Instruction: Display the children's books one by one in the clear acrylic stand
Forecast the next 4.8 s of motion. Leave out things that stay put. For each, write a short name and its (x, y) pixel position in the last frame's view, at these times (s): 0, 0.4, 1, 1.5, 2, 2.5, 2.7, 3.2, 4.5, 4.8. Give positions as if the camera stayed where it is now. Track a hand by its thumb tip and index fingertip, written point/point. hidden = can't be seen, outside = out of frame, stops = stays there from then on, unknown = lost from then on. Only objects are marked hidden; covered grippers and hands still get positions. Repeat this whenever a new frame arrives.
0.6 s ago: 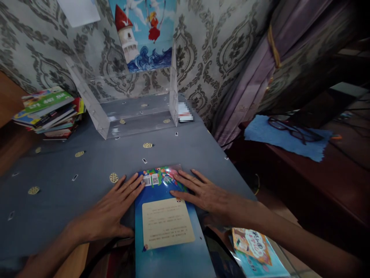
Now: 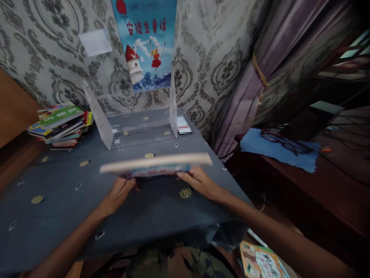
blue children's book with an orange carp on the cover: (157, 167) (152, 145) (154, 137) (154, 137) (155, 136) (154, 137) (153, 137) (154, 141) (157, 143) (158, 143)
left hand: (136, 179)/(141, 181) (136, 150)/(142, 152) (138, 142)/(144, 145) (140, 144)/(144, 143) (142, 144)/(145, 143) (141, 140)/(145, 144) (139, 140)/(144, 142) (136, 132)/(143, 135) (146, 148)/(138, 135) (146, 147)/(138, 136)
right hand: (177, 173)/(169, 174) (171, 145)/(170, 153) (171, 138)/(171, 146) (170, 138)/(168, 143) (170, 138)/(167, 143) (172, 136)/(170, 145) (171, 137)/(169, 146) (170, 136)/(169, 145) (173, 137)/(167, 134) (172, 138)/(167, 135)

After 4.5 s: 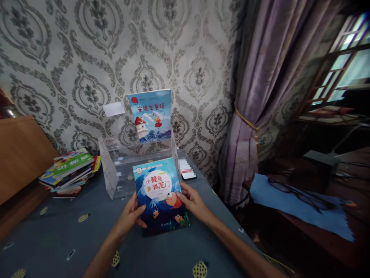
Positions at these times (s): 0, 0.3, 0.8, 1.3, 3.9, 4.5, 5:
blue children's book with an orange carp on the cover: (160, 196) (160, 196) (160, 196) (158, 182) (153, 131) stops
left hand: (149, 204)/(141, 185) (148, 203)/(141, 185) (149, 203)/(142, 185) (149, 191)/(141, 175) (144, 138)/(141, 129) (143, 137)/(142, 136) (140, 138)/(140, 140)
right hand: (176, 192)/(169, 186) (175, 193)/(169, 187) (174, 193)/(169, 186) (172, 181)/(169, 177) (170, 132)/(167, 131) (172, 134)/(169, 130) (172, 135)/(169, 132)

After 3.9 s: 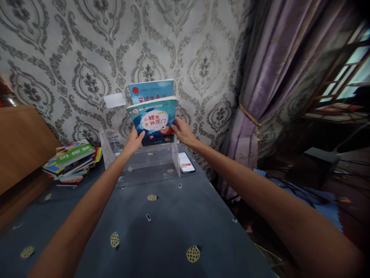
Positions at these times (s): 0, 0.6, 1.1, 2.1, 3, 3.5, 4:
left hand: (145, 130)/(142, 121) (144, 130)/(142, 128) (141, 130)/(141, 132) (139, 130)/(139, 135) (138, 130)/(140, 133) (137, 132)/(138, 133) (138, 132)/(138, 138)
right hand: (171, 125)/(168, 124) (173, 127)/(170, 123) (174, 128)/(170, 125) (174, 126)/(171, 126) stops

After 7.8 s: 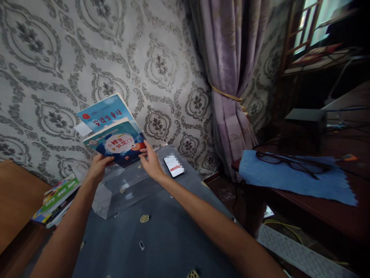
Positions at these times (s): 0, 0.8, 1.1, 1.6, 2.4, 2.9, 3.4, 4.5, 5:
green Journey to the West book: (61, 192) (61, 192) (61, 192) (61, 192) (61, 192) (61, 192) (61, 192) (59, 193) (55, 199)
left hand: (115, 157)/(113, 154) (110, 157)/(108, 152) (109, 154)/(108, 148) (110, 157)/(109, 151) (118, 151)/(116, 147) (118, 151)/(117, 146) (117, 154)/(117, 151) (66, 202)/(61, 199) (55, 209)/(59, 202)
right hand: (142, 156)/(142, 140) (131, 163)/(128, 146) (130, 168)/(123, 152) (131, 165)/(128, 144) (134, 165)/(128, 153) (137, 165)/(131, 156) (145, 155)/(142, 148) (149, 211)/(144, 215) (149, 211)/(145, 217)

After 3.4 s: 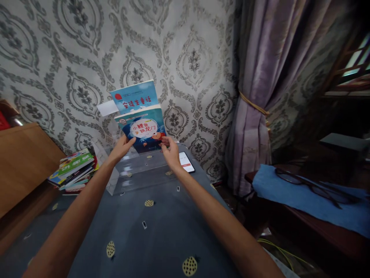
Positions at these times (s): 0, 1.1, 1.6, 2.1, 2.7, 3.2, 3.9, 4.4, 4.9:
green Journey to the West book: (75, 163) (75, 162) (71, 166) (59, 192) (87, 234) (87, 236) (109, 248) (123, 245) (126, 244)
left hand: (138, 138)/(137, 135) (80, 171)/(76, 167) (71, 174)/(74, 170) (52, 208)/(56, 204) (85, 221)/(89, 208) (92, 218)/(87, 212) (91, 246)/(96, 242) outside/(134, 246) outside/(139, 265)
right hand: (162, 145)/(160, 138) (156, 197)/(151, 199) (156, 197)/(151, 201) (156, 198)/(151, 201) (156, 200)/(151, 202) (157, 200)/(151, 203) (154, 208)/(147, 210) (157, 203)/(152, 205) (156, 204)/(150, 206)

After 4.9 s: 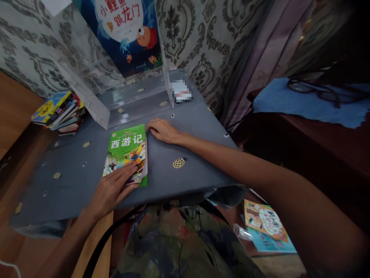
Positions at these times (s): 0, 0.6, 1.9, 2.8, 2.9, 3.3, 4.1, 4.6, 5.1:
green Journey to the West book: (127, 155) (126, 156) (129, 161) (138, 165) (138, 166) (137, 165) (135, 159) (128, 157) (130, 155)
left hand: (135, 184)/(139, 166) (134, 181)/(139, 176) (114, 146)/(115, 138) (131, 132)/(135, 126) (131, 132)/(136, 126) (132, 131)/(138, 127) (144, 133)/(140, 131) (156, 142)/(151, 132) (156, 138)/(153, 135)
right hand: (152, 130)/(146, 133) (152, 130)/(147, 133) (141, 145)/(139, 135) (158, 130)/(156, 127) (159, 131)/(157, 127) (157, 131)/(155, 131) (156, 124)/(155, 125) (158, 125)/(156, 128) (158, 116)/(153, 119)

